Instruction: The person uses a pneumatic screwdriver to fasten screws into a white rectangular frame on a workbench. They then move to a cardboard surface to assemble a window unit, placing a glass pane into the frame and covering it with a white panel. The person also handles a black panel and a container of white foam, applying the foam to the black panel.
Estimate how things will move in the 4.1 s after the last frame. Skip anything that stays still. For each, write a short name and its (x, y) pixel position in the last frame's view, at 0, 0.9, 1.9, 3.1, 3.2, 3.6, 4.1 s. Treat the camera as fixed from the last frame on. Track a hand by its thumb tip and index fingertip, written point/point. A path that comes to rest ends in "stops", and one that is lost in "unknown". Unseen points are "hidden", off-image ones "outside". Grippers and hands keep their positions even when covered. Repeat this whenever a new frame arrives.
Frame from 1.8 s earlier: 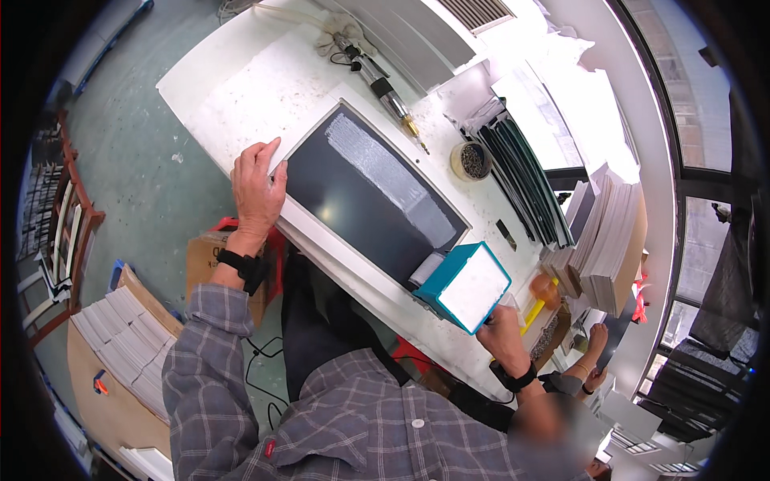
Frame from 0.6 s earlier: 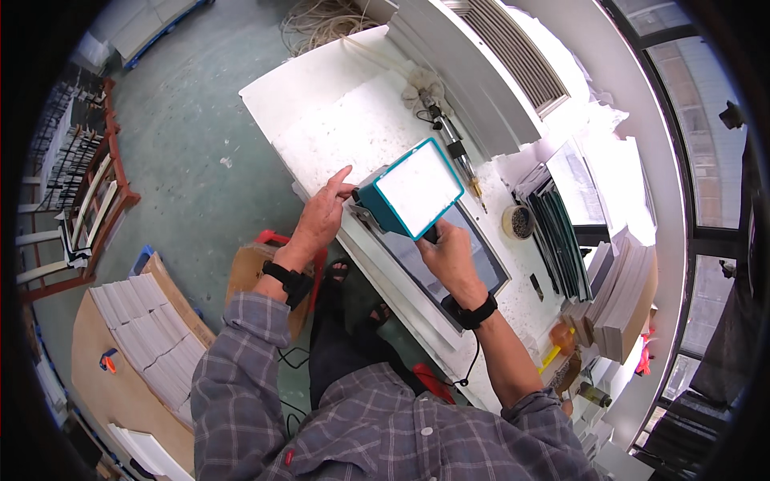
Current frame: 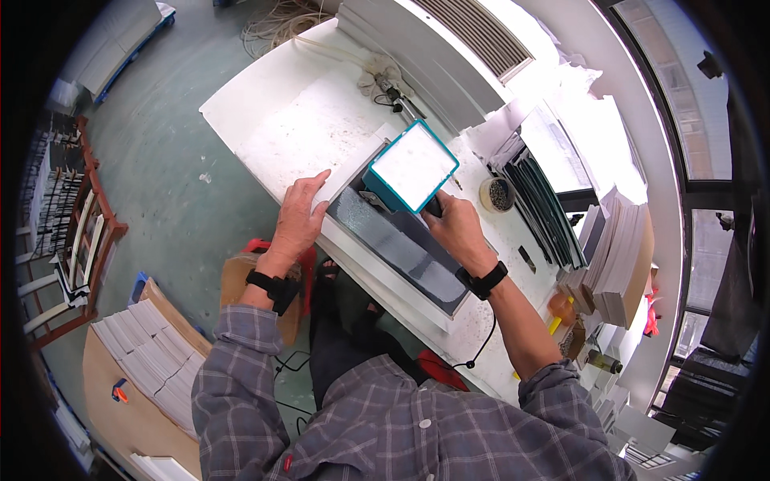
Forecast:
teal glue roller applicator: (409, 171) (511, 305) (574, 364) (583, 369) (584, 369) (589, 387) (589, 387)
left hand: (324, 205)/(328, 172) (299, 198)/(307, 170) (283, 182)/(292, 157) (423, 196)/(433, 172) (440, 208)/(457, 180) (571, 302)/(585, 276) (621, 289)/(615, 273)
right hand: (423, 213)/(433, 209) (513, 339)/(520, 337) (559, 381)/(562, 381) (569, 384)/(572, 386) (569, 385)/(571, 387) (579, 409)/(584, 409) (631, 320)/(628, 323)

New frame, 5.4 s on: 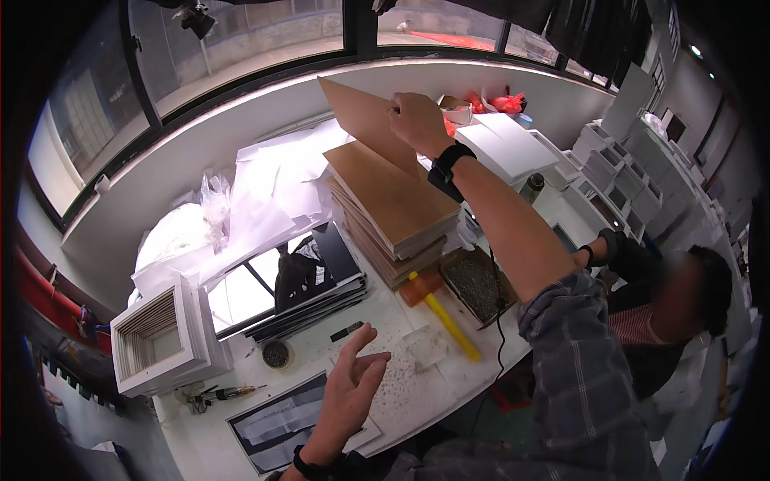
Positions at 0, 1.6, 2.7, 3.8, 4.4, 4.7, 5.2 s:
white panel with brown back: (371, 124) outside (293, 427) (291, 430) (292, 433) (300, 422) (307, 422)
left hand: (380, 361)/(364, 328) outside (242, 456)/(236, 447) (250, 461)/(238, 447) (260, 463)/(234, 441) (266, 455)/(240, 432) (270, 455)/(245, 430)
right hand: (389, 110)/(394, 112) (388, 436)/(394, 438) (349, 380)/(357, 379) (340, 386)/(356, 378) (342, 386)/(353, 387) (355, 382)/(361, 369) (360, 388)/(366, 363)

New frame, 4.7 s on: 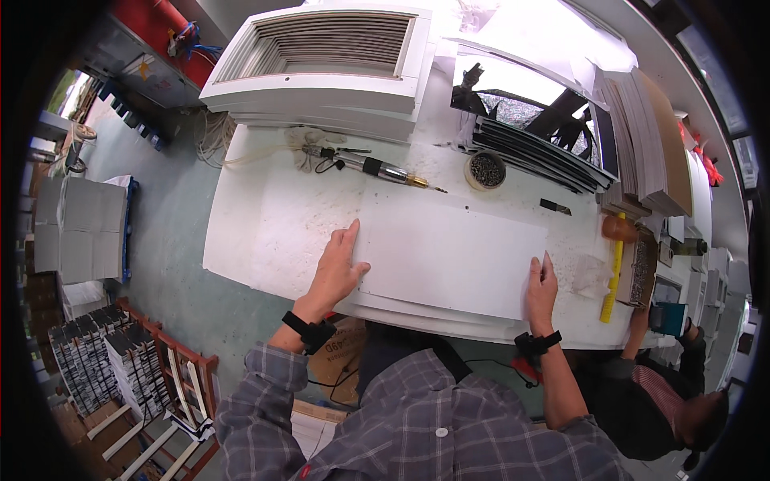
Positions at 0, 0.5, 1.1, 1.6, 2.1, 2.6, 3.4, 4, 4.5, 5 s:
white panel with brown back: (448, 257) (450, 262) (452, 262) (459, 262) (465, 266) (459, 263) (457, 267) (459, 262) stops
left hand: (362, 266)/(354, 221) (364, 268)/(361, 222) (360, 272)/(356, 225) (389, 283)/(407, 214) (388, 278)/(408, 211) (434, 301)/(459, 239) (477, 308)/(512, 252) (493, 309)/(516, 247) (501, 308)/(523, 246) (500, 315)/(518, 252)
right hand: (533, 260)/(537, 251) (521, 266)/(543, 248) (517, 256)/(534, 232) (510, 273)/(533, 238) (506, 312)/(532, 268) (498, 316)/(529, 269) (509, 311)/(529, 264) stops

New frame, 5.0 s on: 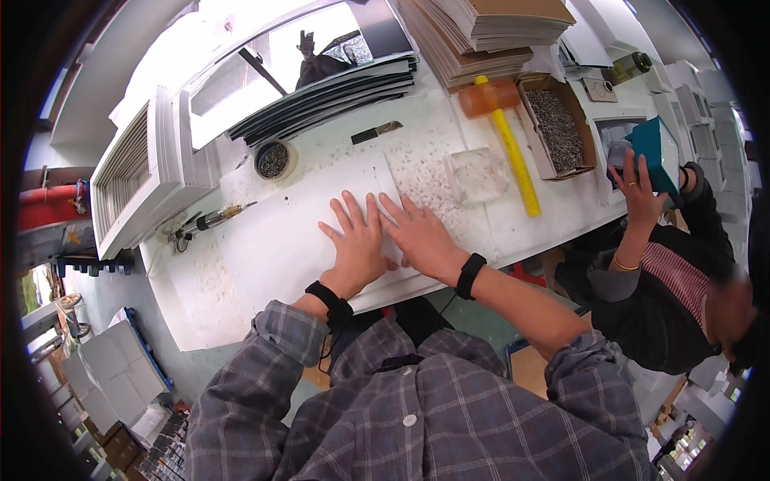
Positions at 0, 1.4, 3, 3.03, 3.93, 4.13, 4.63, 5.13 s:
white panel with brown back: (308, 245) (304, 267) (300, 274) (299, 268) (283, 265) (284, 265) (276, 259) (271, 259)
left hand: (391, 269)/(368, 199) (369, 295)/(385, 293) (375, 306)/(390, 309) (374, 309)/(390, 312) (302, 316)/(283, 294) (281, 327)/(264, 304) (267, 309)/(256, 279) (268, 314)/(247, 267)
right hand: (408, 261)/(381, 212) (404, 296)/(405, 291) (394, 285)/(400, 278) (398, 280)/(406, 274) (332, 317)/(313, 281) (338, 321)/(315, 283) (271, 278)/(250, 238) (309, 259)/(304, 201)

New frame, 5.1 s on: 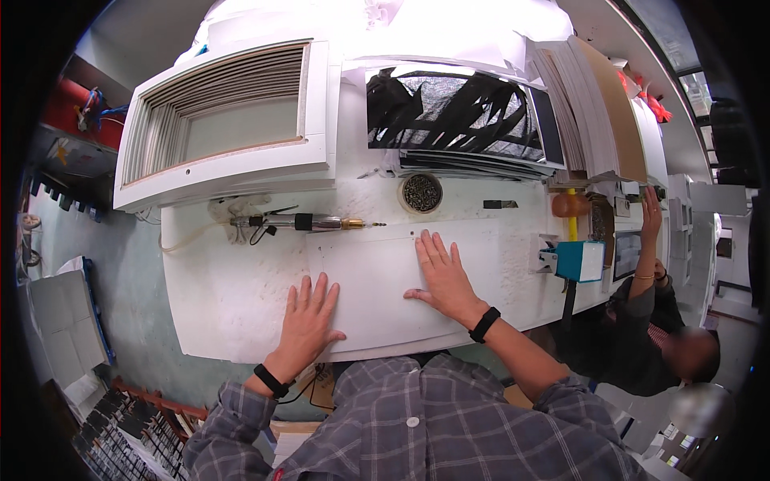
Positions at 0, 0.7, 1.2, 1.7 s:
white panel with brown back: (395, 292) (426, 291) stops
left hand: (342, 340)/(335, 287) (407, 203)/(409, 196) (410, 207)/(415, 200) (421, 194)/(420, 193)
right hand: (408, 295)/(421, 241) (432, 273)/(435, 244) (448, 269)/(447, 249) (453, 266)/(452, 251)

